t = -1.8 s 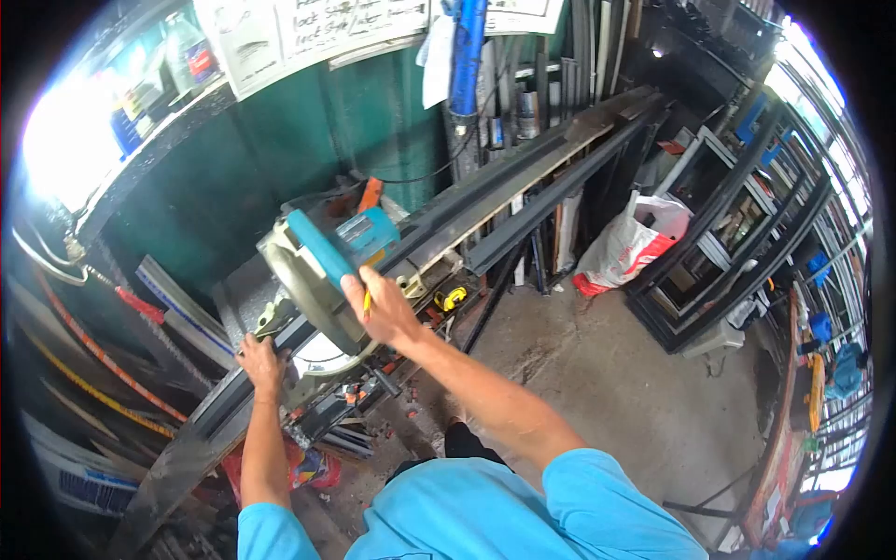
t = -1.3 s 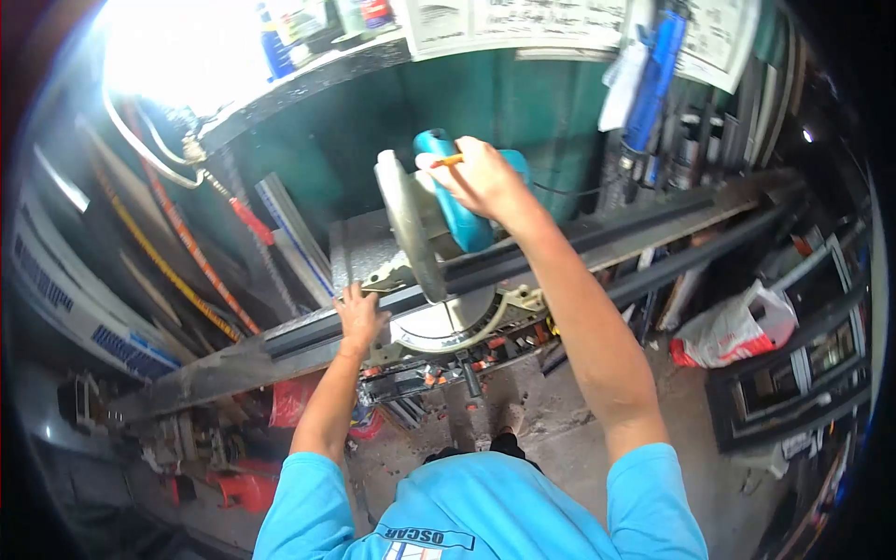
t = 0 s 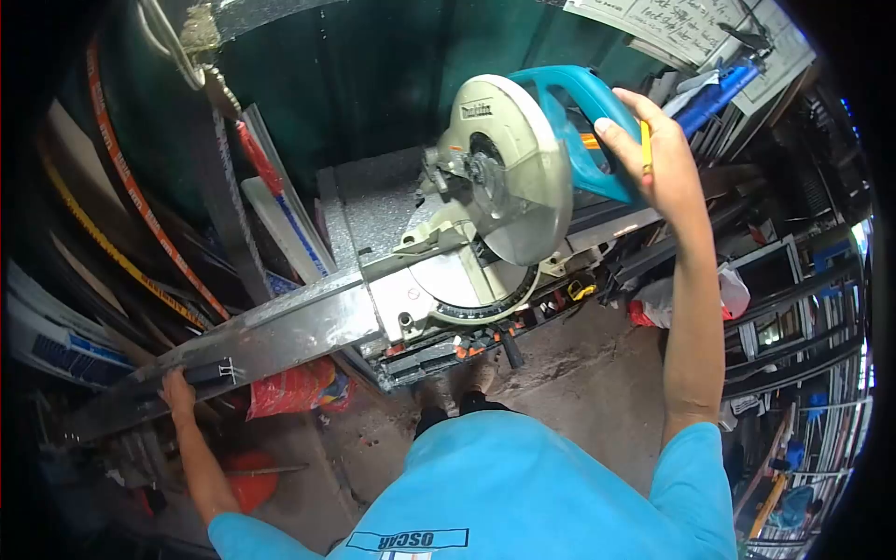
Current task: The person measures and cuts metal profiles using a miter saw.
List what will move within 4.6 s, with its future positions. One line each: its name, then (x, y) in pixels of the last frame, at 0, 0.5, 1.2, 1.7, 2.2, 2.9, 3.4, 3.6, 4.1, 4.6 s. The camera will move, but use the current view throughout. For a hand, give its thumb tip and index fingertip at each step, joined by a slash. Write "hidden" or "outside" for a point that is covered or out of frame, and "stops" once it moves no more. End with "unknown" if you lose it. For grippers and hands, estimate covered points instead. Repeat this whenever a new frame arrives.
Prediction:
teal and beige miter saw head: (532, 161) (528, 135) stops
yellow pencil: (645, 151) (602, 202) (509, 281) (576, 289) (562, 341) (584, 271) (560, 250) (555, 247) (544, 239) (572, 227)
yellow and black tape measure: (581, 288) (581, 288) (581, 288) (576, 289) (544, 328) (575, 267) (557, 242) (553, 241) (550, 236) (577, 226)
dark metal profile: (609, 217) (595, 206) (542, 252) (495, 264) (461, 280) (461, 280) (461, 280) (461, 280) (476, 279) (469, 280)
left hand: (184, 387)/(182, 370) (357, 393)/(357, 383) (395, 307)/(388, 290) (330, 330)/(316, 303) (525, 321)/(527, 320) (261, 329)/(261, 332) (247, 330)/(248, 337) (243, 333)/(245, 340) (362, 317)/(350, 292) (346, 321)/(332, 305)
right hand: (603, 120)/(611, 97) (597, 219)/(589, 201) (506, 275)/(500, 258) (569, 294)/(581, 273) (534, 343)/(558, 312) (574, 283)/(571, 252) (555, 253)/(551, 228) (551, 253)/(546, 228) (549, 254)/(541, 225) (573, 241)/(565, 214)

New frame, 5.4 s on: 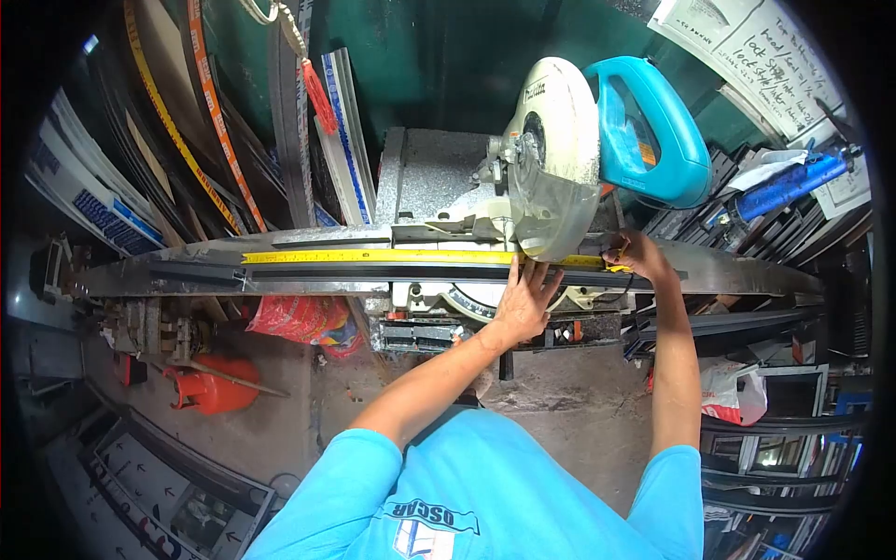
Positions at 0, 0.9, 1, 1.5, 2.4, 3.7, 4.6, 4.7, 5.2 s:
yellow pencil: (617, 266) (533, 301) (531, 295) (512, 276) (511, 279) (548, 291) (628, 264) (635, 280) (625, 324)
yellow and black tape measure: (613, 256) (622, 258) (621, 257) (622, 256) (622, 256) (620, 259) (618, 267) (624, 277) (618, 317)
dark metal profile: (469, 274) (476, 271) (468, 270) (467, 270) (466, 270) (468, 271) (502, 275) stops
left hand: (548, 315)/(562, 271) (552, 314)/(556, 270) (551, 318)/(551, 271) (545, 318)/(541, 272) (544, 317)/(543, 277) (556, 320)/(558, 292) (545, 338)/(546, 323) (533, 360)/(535, 349) (434, 338)/(434, 332)
right hand: (606, 256)/(613, 247) (512, 285)/(507, 273) (495, 275)/(491, 262) (487, 272)/(490, 267) (487, 268)/(491, 268) (530, 273)/(532, 272) (609, 266)/(635, 246) (615, 278)/(641, 260) (610, 319)/(633, 301)

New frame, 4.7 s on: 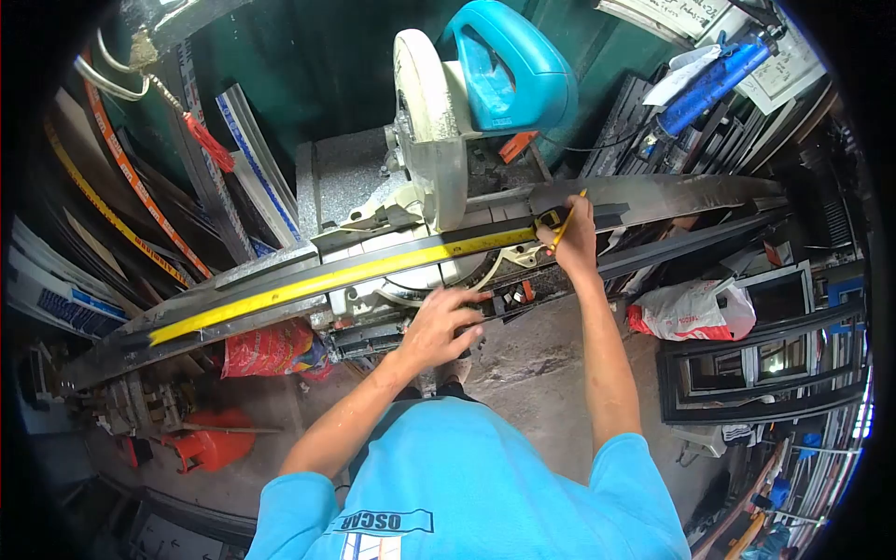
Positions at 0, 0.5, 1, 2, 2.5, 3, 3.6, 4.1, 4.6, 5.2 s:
teal and beige miter saw head: (462, 109) (462, 109) (462, 109) (463, 108) (483, 185) (480, 190) (481, 173) (475, 193) (477, 195) (477, 200)
yellow pencil: (566, 224) (571, 271) (546, 283) (543, 245) (537, 199) (533, 216) (576, 124) (576, 208) (575, 213) (570, 225)
yellow and black tape measure: (550, 224) (557, 266) (544, 283) (547, 291) stops
dark metal profile: (420, 259) (420, 259) (411, 252) (405, 240) (392, 242) stops
left hand: (477, 332)/(477, 320) (377, 336)/(376, 331) (358, 276)/(345, 259) (376, 258)/(365, 241) stops
right hand: (543, 228)/(566, 202) (553, 270)/(573, 246) (539, 289)/(549, 260) outside/(514, 21) (493, 156)/(519, 132) (496, 172)/(519, 148) (520, 95)/(505, 157) (532, 155)/(515, 193) (532, 159)/(513, 193) (531, 174)/(514, 205)

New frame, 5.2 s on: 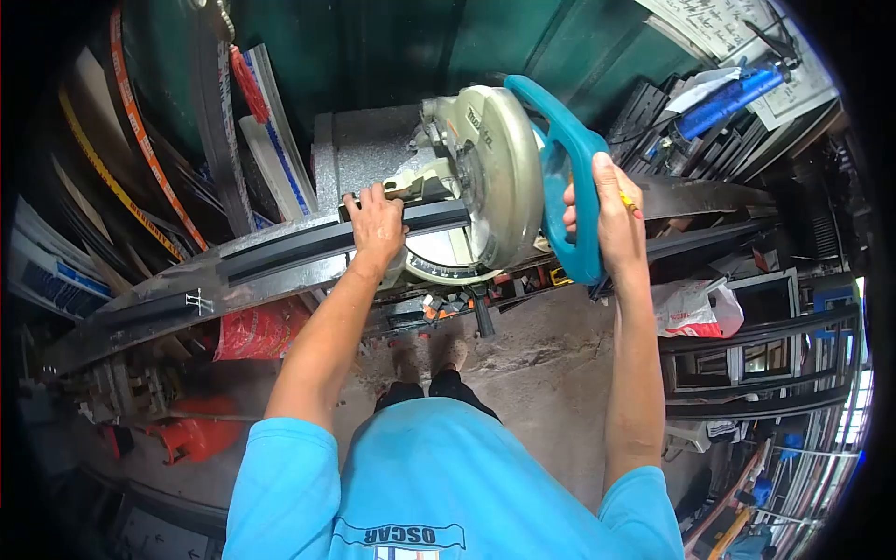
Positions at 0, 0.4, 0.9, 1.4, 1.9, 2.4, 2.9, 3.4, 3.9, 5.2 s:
teal and beige miter saw head: (521, 179) (520, 183) (514, 186) (512, 186) (509, 186) (513, 176) (512, 138) (512, 137) (521, 134) (516, 122)
yellow pencil: (630, 204) (612, 220) (597, 248) (592, 257) (584, 262) (595, 204) (634, 137) (639, 149) (660, 150) (673, 107)
dark metal profile with white mark: (154, 311) (154, 311) (154, 311) (154, 311) (154, 311) (154, 311) (154, 311) (154, 311) (154, 311) (123, 336)
dark metal profile: (437, 216) (447, 218) (440, 219) (446, 219) (637, 214) (637, 214) (637, 214) hidden hidden hidden
dark metal profile: hidden hidden hidden hidden (337, 241) (338, 238) (335, 247) (314, 292) (140, 290) (133, 322)
left hand: (404, 230)/(398, 210) (404, 230)/(397, 209) (404, 230)/(396, 210) (404, 229)/(397, 209) (402, 233)/(395, 207) (401, 232)/(395, 208) (407, 254)/(403, 242) (360, 300)/(370, 276) (165, 282)/(165, 267) (142, 320)/(131, 312)
right hand: (603, 154)/(576, 182) (600, 176)/(572, 196) (589, 204)/(565, 212) (585, 213)/(563, 222) (581, 220)/(560, 225) (589, 170)/(570, 192) (597, 114)/(585, 109) (607, 110)/(591, 99) (624, 117)/(609, 107) (629, 98)/(628, 80)

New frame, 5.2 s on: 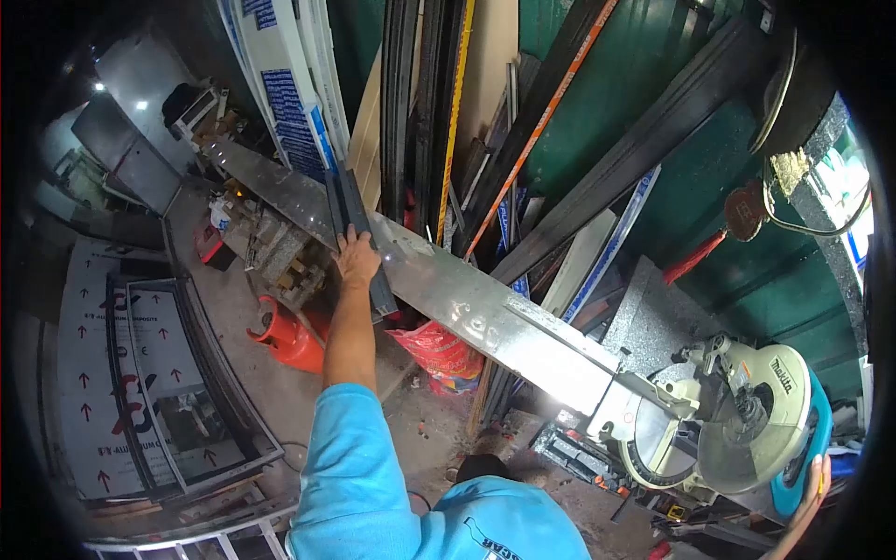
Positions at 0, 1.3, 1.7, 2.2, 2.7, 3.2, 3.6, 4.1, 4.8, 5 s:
teal and beige miter saw head: (763, 423) (779, 400) stops
yellow pencil: (820, 486) (750, 470) (713, 476) (678, 503) (679, 529) (672, 516) (671, 506) (669, 501) (682, 498) (682, 514)
dark metal profile with white mark: (346, 245) (359, 259) stops
dark metal profile: hidden (722, 463) (691, 460) (657, 483) (641, 503) (645, 485) (627, 482) (633, 480) (665, 445) (665, 445)
left hand: (376, 254)/(369, 235) (561, 455)/(565, 450) (647, 495)/(663, 483) (572, 410)/(574, 403) (571, 463)/(574, 467) (495, 460)/(493, 458) (520, 452)/(520, 449) (535, 450)/(534, 463) (561, 479)/(546, 490) (559, 487)/(540, 494)
right hand: (812, 468)/(821, 451) (731, 475)/(744, 463) (708, 479)/(712, 463) (674, 497)/(681, 483) (666, 525)/(675, 509) (668, 509)/(676, 495) (661, 502)/(667, 488) (662, 494)/(668, 481) (680, 492)/(694, 482) (673, 511)/(693, 503)

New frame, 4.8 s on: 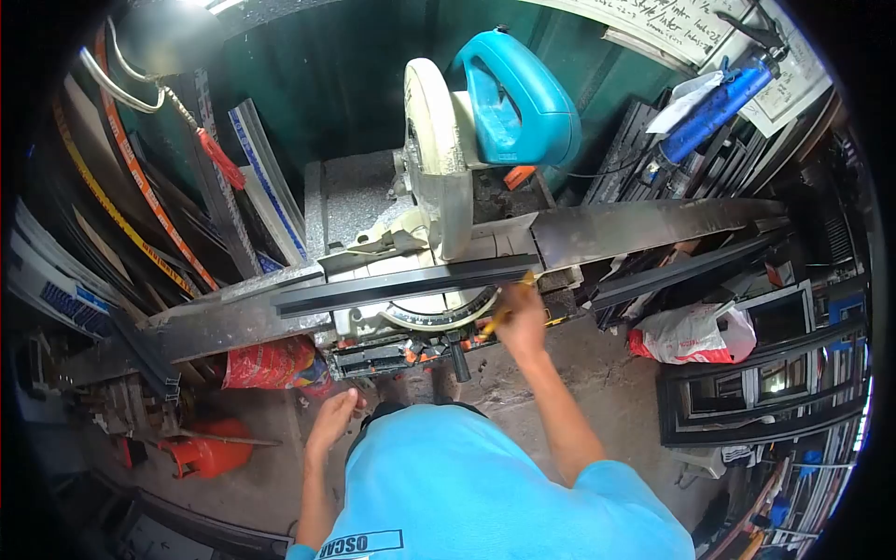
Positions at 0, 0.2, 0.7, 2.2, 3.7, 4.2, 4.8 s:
yellow pencil: (504, 308) (549, 316) (515, 350) (553, 259) (624, 244) hidden hidden
yellow and black tape measure: (543, 319) (541, 323) (494, 354) (544, 264) (609, 268) (641, 350) (523, 334)
dark metal profile: (413, 284) (413, 284) (413, 284) (414, 284) (330, 299) (330, 304) (320, 306)
left hand: (354, 389)/(364, 406) (365, 396)/(368, 411) (475, 343)/(476, 336) (300, 292)/(286, 280) (341, 286)/(334, 287) stops
right hand: (494, 305)/(498, 285) (536, 321)/(549, 298) (484, 366)/(515, 343) (550, 276)/(543, 249) (611, 289)/(610, 242) (647, 323)/(653, 325) (540, 298)/(533, 308)

